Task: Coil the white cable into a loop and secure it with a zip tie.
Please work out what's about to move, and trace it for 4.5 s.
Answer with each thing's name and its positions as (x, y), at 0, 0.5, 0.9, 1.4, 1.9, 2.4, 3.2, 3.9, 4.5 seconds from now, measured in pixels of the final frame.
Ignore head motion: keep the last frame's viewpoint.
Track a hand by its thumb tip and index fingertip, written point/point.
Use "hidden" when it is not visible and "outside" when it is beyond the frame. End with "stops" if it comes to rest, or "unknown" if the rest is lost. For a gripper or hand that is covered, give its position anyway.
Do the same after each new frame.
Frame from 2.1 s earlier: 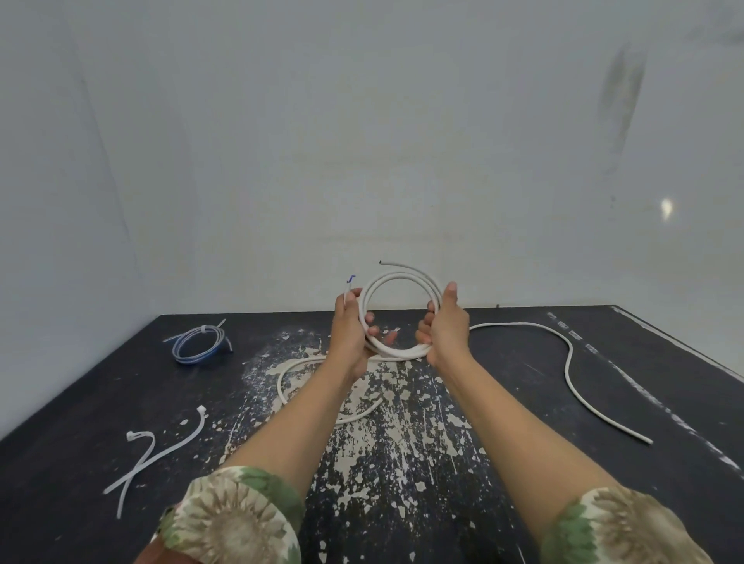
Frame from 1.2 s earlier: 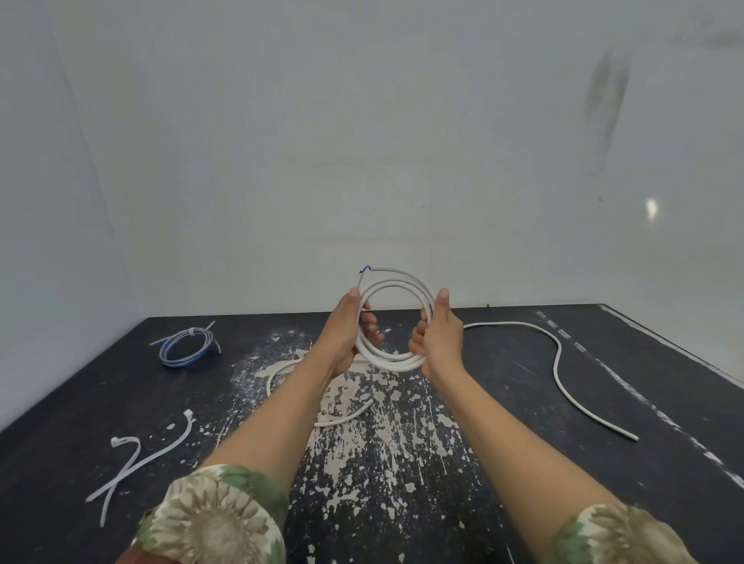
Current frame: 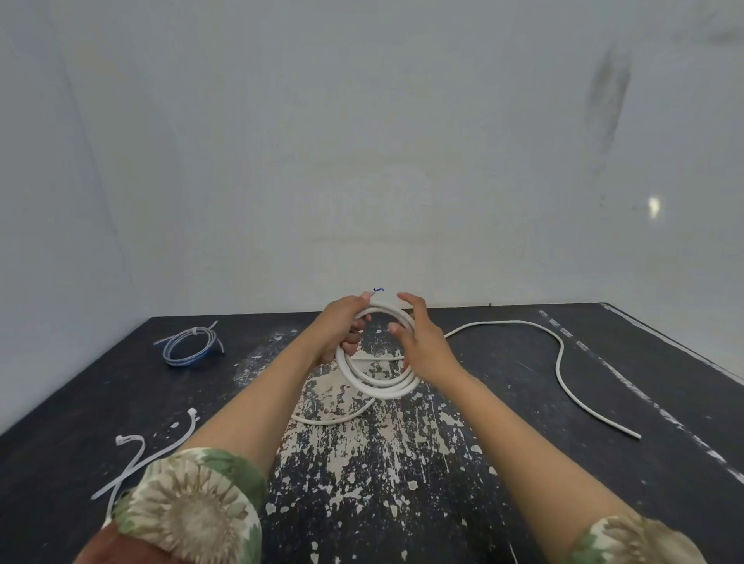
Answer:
thick white cable with blue wire tip: (379, 351) (379, 371) (351, 381) (179, 381) (101, 402) (160, 381) (298, 377) (325, 379) (340, 374)
white zip tie: (153, 457) (153, 457) (153, 457) (153, 457) (149, 465) (237, 380) (304, 336) (324, 323) (338, 314)
left hand: (369, 292)/(369, 316) (374, 307)/(378, 332) (342, 315)/(344, 337) (163, 320)/(162, 343) (66, 340)/(83, 356) (126, 326)/(140, 342) (290, 312)/(292, 330) (323, 309)/(335, 334) (330, 314)/(341, 309)
right hand: (390, 322)/(392, 294) (384, 329)/(380, 318) (359, 340)/(352, 327) (247, 342)/(253, 342) (151, 461)/(149, 454) (243, 388)/(248, 385) (308, 339)/(306, 339) (338, 337)/(323, 328) (339, 320)/(339, 321)

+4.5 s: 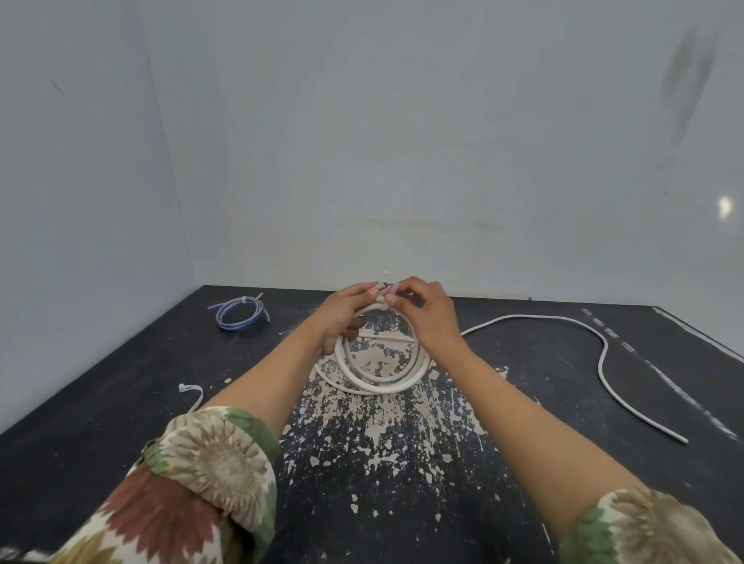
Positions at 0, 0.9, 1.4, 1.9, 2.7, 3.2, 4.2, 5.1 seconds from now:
thick white cable with blue wire tip: (382, 348) (390, 360) (388, 363) (393, 366) (396, 366) (398, 361) (411, 364) (420, 361)
white zip tie: (385, 291) (396, 304) (401, 298) (403, 298) (406, 300) (405, 302) (420, 301) (429, 303)
left hand: (376, 290)/(387, 286) (388, 307)/(396, 296) (391, 309)/(399, 299) (393, 311)/(402, 303) (396, 311)/(406, 300) (394, 309)/(405, 298) (412, 302)/(422, 314) (423, 298)/(427, 319)
right hand: (386, 296)/(386, 297) (394, 297)/(391, 299) (399, 293)/(403, 285) (406, 296)/(398, 288) (406, 301)/(403, 292) (402, 296)/(408, 283) (425, 272)/(421, 277) (429, 277)/(429, 284)

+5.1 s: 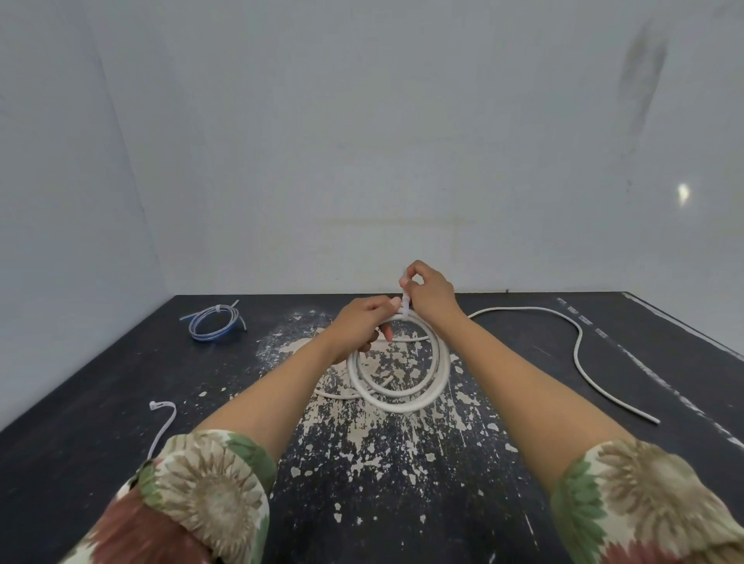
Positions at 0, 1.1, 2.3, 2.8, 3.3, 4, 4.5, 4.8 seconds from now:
thick white cable with blue wire tip: (399, 362) (396, 359) (400, 362) (384, 319) (399, 293) (389, 292) (376, 292) (367, 295)
white zip tie: (406, 302) (402, 300) (402, 307) (374, 281) (394, 252) (393, 257) (385, 264) (374, 261)
left hand: (399, 297)/(405, 318) (396, 291)/(407, 308) (404, 291)/(402, 315) (342, 264)/(362, 282) (372, 306)/(382, 311) (350, 290)/(369, 298) (350, 302)/(354, 302) (344, 321)/(348, 311)
right hand: (405, 276)/(405, 283) (400, 276)/(400, 289) (398, 288)/(398, 296) (405, 301)/(396, 316) (429, 267)/(426, 286) (433, 273)/(407, 294) (402, 304)/(400, 298) (396, 315)/(390, 306)

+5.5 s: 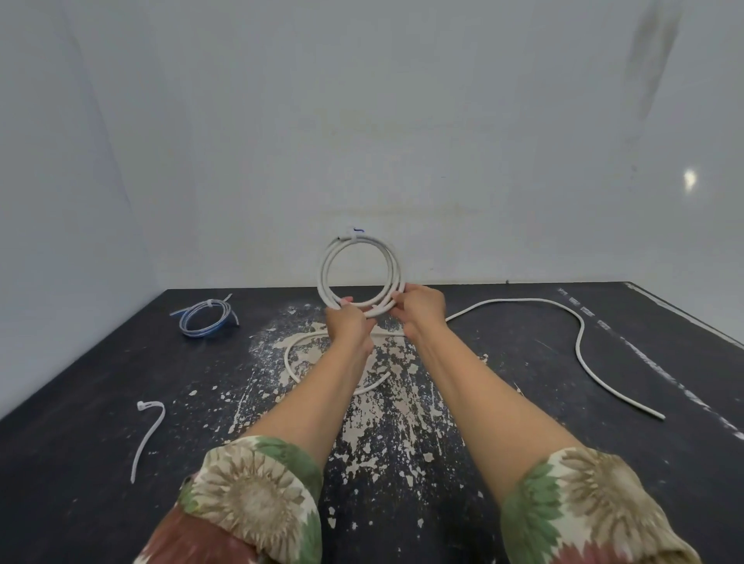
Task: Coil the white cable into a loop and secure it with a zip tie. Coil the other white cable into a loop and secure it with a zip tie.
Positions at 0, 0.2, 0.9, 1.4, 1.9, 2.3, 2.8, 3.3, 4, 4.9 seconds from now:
thick white cable with blue wire tip: (360, 276) (367, 273) (364, 281) (357, 286) (287, 291) (260, 291) (263, 293) (266, 311) stops
thinner white cable: (508, 300) (508, 300) (508, 300) (508, 300) (508, 300) (508, 300) (508, 300) (490, 306) (457, 358) (453, 277)
white zip tie: (353, 236) (364, 236) (361, 244) (364, 253) (298, 266) (273, 283) (272, 288) (280, 294) stops
left hand: (347, 303)/(356, 300) (352, 294)/(357, 296) (347, 299)/(362, 304) (334, 284)/(353, 295) (280, 313)/(274, 314) (247, 310)/(247, 321) (263, 306)/(255, 302) (318, 306)/(330, 324) (358, 226)/(368, 236) (355, 238)/(377, 248)
right hand: (391, 301)/(390, 291) (397, 298)/(393, 292) (395, 299)/(389, 292) (390, 302)/(386, 302) (327, 315)/(337, 292) (295, 320)/(299, 320) (317, 302)/(312, 313) (363, 315)/(362, 318) (410, 347)/(436, 380) (456, 282)/(450, 283)

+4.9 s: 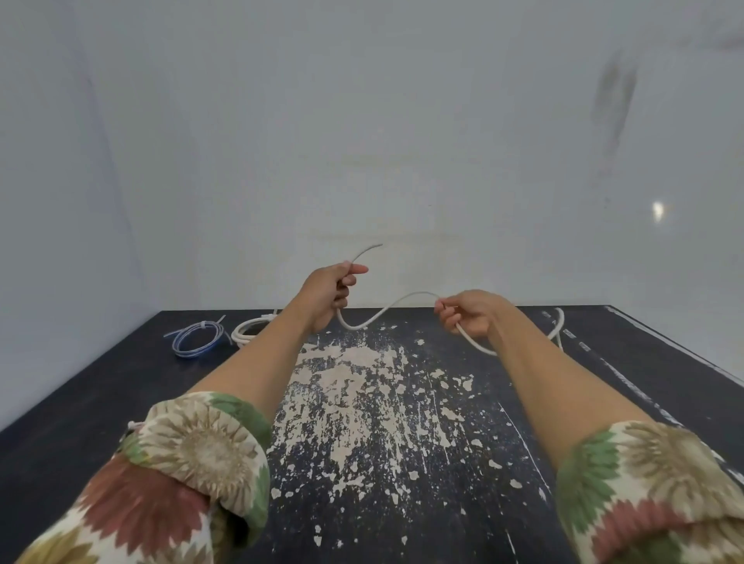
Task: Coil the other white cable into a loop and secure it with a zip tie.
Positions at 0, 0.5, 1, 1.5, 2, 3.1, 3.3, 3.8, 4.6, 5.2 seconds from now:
thinner white cable: (442, 300) (379, 299) (383, 315) (382, 305) (395, 304) (367, 315) (363, 302) (346, 295) (374, 323) (362, 300)
left hand: (345, 263)/(366, 272) (354, 271)/(370, 278) (333, 248)/(337, 252) (315, 251)/(317, 257) (338, 262)/(340, 271) (363, 272)/(376, 299) (369, 281)/(371, 291) (317, 250)/(305, 267) (358, 275)/(373, 304) (343, 266)/(349, 282)
right hand: (440, 305)/(434, 305) (392, 275)/(385, 273) (393, 326)/(414, 358) (452, 311)/(476, 334) (433, 273)/(425, 289) (374, 296)/(372, 300) (360, 313)/(366, 300) (435, 353)/(467, 372) (374, 280)/(371, 291) (396, 361)/(397, 363)

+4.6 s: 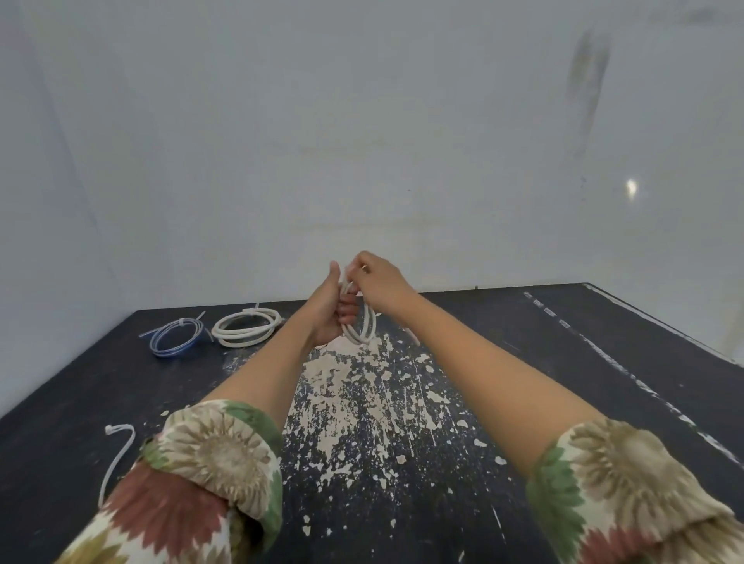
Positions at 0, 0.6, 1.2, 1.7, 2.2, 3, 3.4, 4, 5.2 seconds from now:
thinner white cable: (359, 312) (345, 289) (366, 327) (377, 306) (370, 320) (350, 320) (219, 334) (89, 369) (293, 360)
white zip tie: (120, 455) (120, 455) (120, 455) (120, 455) (120, 455) (120, 455) (74, 479) (38, 499) (117, 396)
left hand: (338, 264)/(354, 292) (322, 254)/(329, 271) (369, 275)/(371, 299) (369, 252)/(372, 286) (363, 271)/(359, 301) (330, 286)/(335, 303) (203, 293)/(208, 319) (50, 332)/(72, 352) (282, 307)/(294, 316)
right hand: (354, 267)/(351, 279) (380, 348)/(381, 350) (382, 264)/(375, 279) (412, 266)/(399, 293) (394, 268)/(378, 291) (371, 271)/(368, 300) (265, 313)/(254, 334) (126, 455)/(124, 456) (285, 326)/(287, 329)

